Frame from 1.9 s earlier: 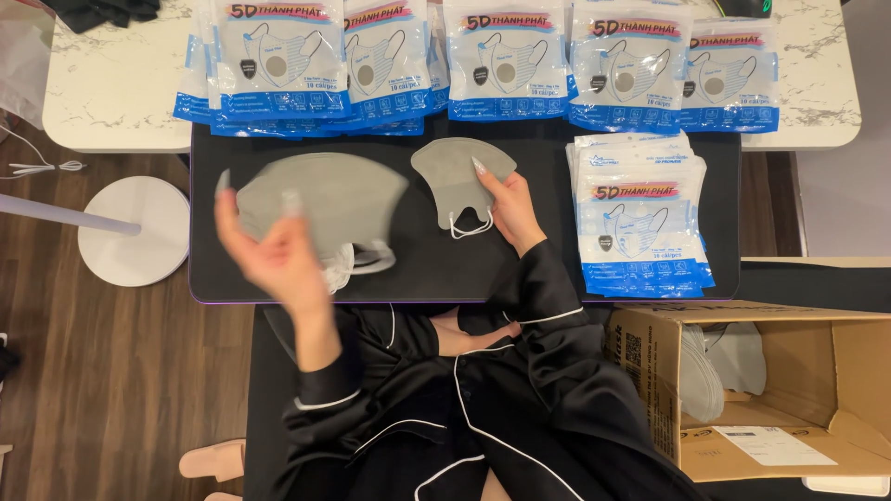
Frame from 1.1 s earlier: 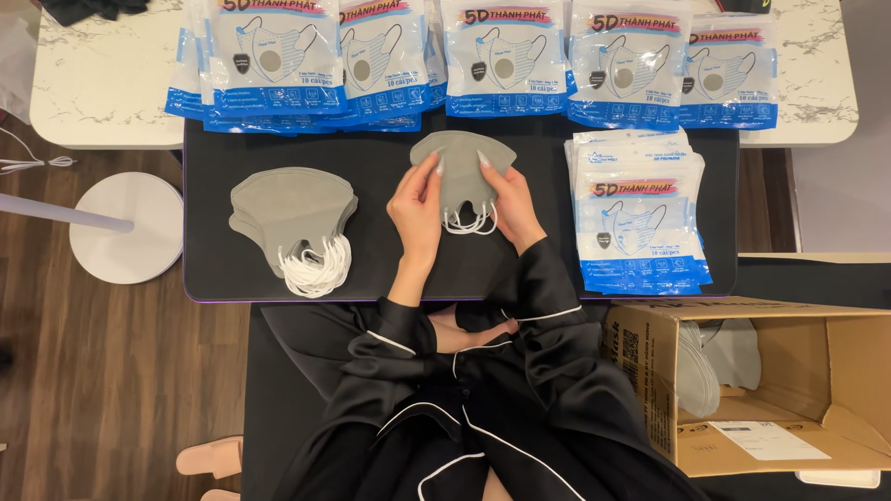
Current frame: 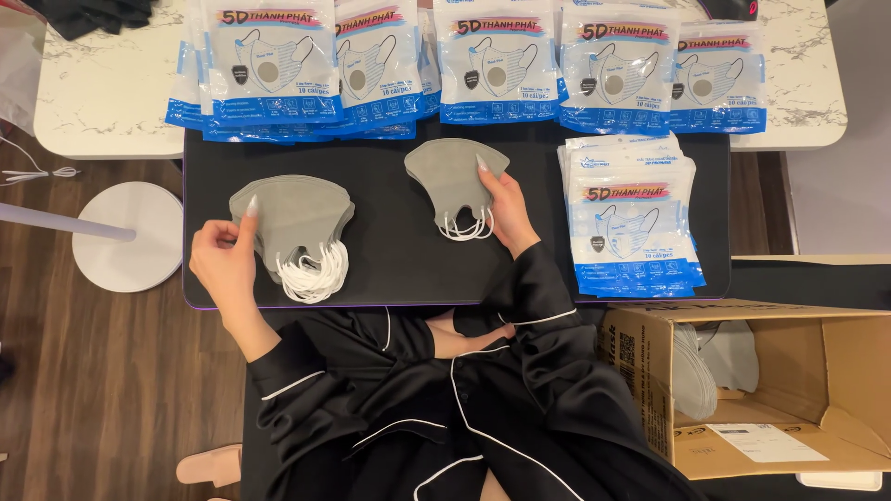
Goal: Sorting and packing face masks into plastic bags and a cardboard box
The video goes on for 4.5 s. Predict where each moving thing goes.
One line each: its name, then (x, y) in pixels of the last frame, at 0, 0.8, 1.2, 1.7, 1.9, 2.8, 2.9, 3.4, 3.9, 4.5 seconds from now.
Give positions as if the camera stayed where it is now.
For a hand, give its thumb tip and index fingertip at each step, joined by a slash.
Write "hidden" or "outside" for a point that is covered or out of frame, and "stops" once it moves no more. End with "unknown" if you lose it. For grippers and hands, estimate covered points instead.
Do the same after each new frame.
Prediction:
grey face mask: (291, 214) (268, 228) (405, 190) (456, 176) hidden hidden hidden hidden hidden hidden
grey face mask: hidden hidden (291, 214) (291, 214) (291, 214) (291, 214) (291, 214) (284, 216) (306, 194) (454, 172)
left hand: (251, 212)/(241, 237) (228, 227)/(232, 252) (376, 197)/(359, 198) (435, 183)/(413, 159) (436, 182)/(416, 159) (362, 222)/(348, 215) (260, 202)/(236, 223) (240, 217)/(243, 232) (274, 210)/(250, 203) (435, 178)/(422, 147)
right hand: (481, 162)/(469, 164) (478, 165)/(467, 164) (479, 166)/(469, 168) (480, 175)/(471, 172) (504, 160)/(480, 157) (484, 160)/(476, 155) (481, 161)/(474, 155) (480, 163)/(471, 157) stops

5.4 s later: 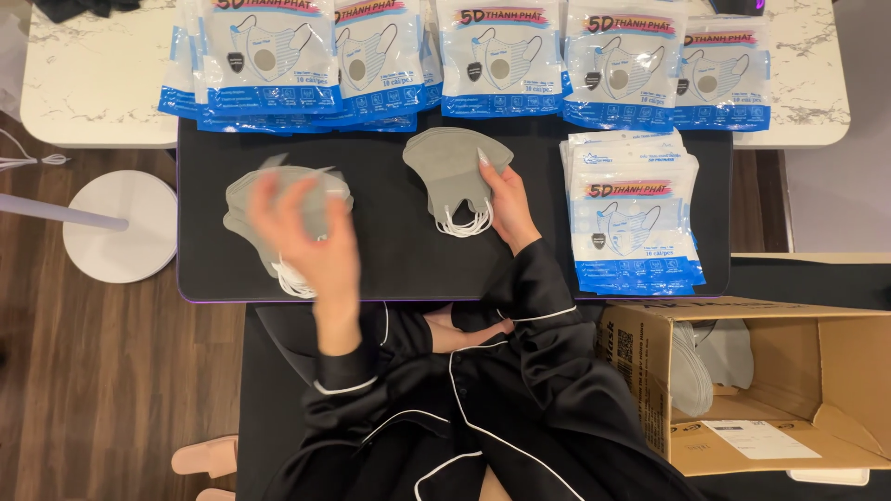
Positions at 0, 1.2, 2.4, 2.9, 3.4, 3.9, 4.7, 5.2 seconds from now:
grey face mask: (287, 205) (239, 215) (452, 165) hidden hidden hidden hidden hidden
grey face mask: hidden hidden (284, 205) (284, 205) (286, 204) (254, 215) (445, 169) (452, 168)
left hand: (335, 191)/(315, 183) (202, 222)/(209, 243) (448, 178)/(424, 141) (377, 174)/(344, 153) (273, 201)/(249, 228) (223, 206)/(229, 242) (432, 168)/(413, 153) (430, 163)/(415, 166)
right hand: (481, 157)/(472, 151) (478, 158)/(471, 150) (499, 151)/(479, 144) (481, 155)/(474, 147) (477, 155)/(470, 148) (477, 157)/(471, 148) (477, 161)/(470, 152) (503, 147)/(478, 142)

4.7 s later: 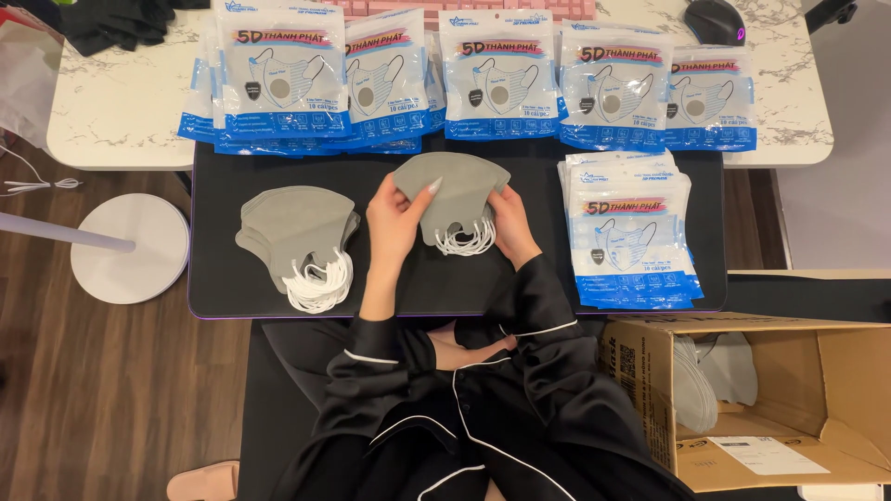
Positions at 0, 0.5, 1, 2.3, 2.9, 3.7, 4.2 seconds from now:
grey face mask: (298, 225) (298, 225) (298, 225) (285, 233) (270, 250) (419, 195) (454, 192)
left hand: (437, 189)/(419, 175) (434, 185)/(421, 187) (404, 202)/(385, 204) (246, 243)/(245, 249) (233, 251)/(242, 258) (393, 190)/(335, 155) (431, 193)/(397, 156)
right hand: (480, 182)/(473, 174) (504, 169)/(480, 164) (480, 179)/(472, 175) (476, 179)/(469, 174) (476, 179)/(470, 174) (479, 182)/(472, 175) (497, 172)/(474, 168)

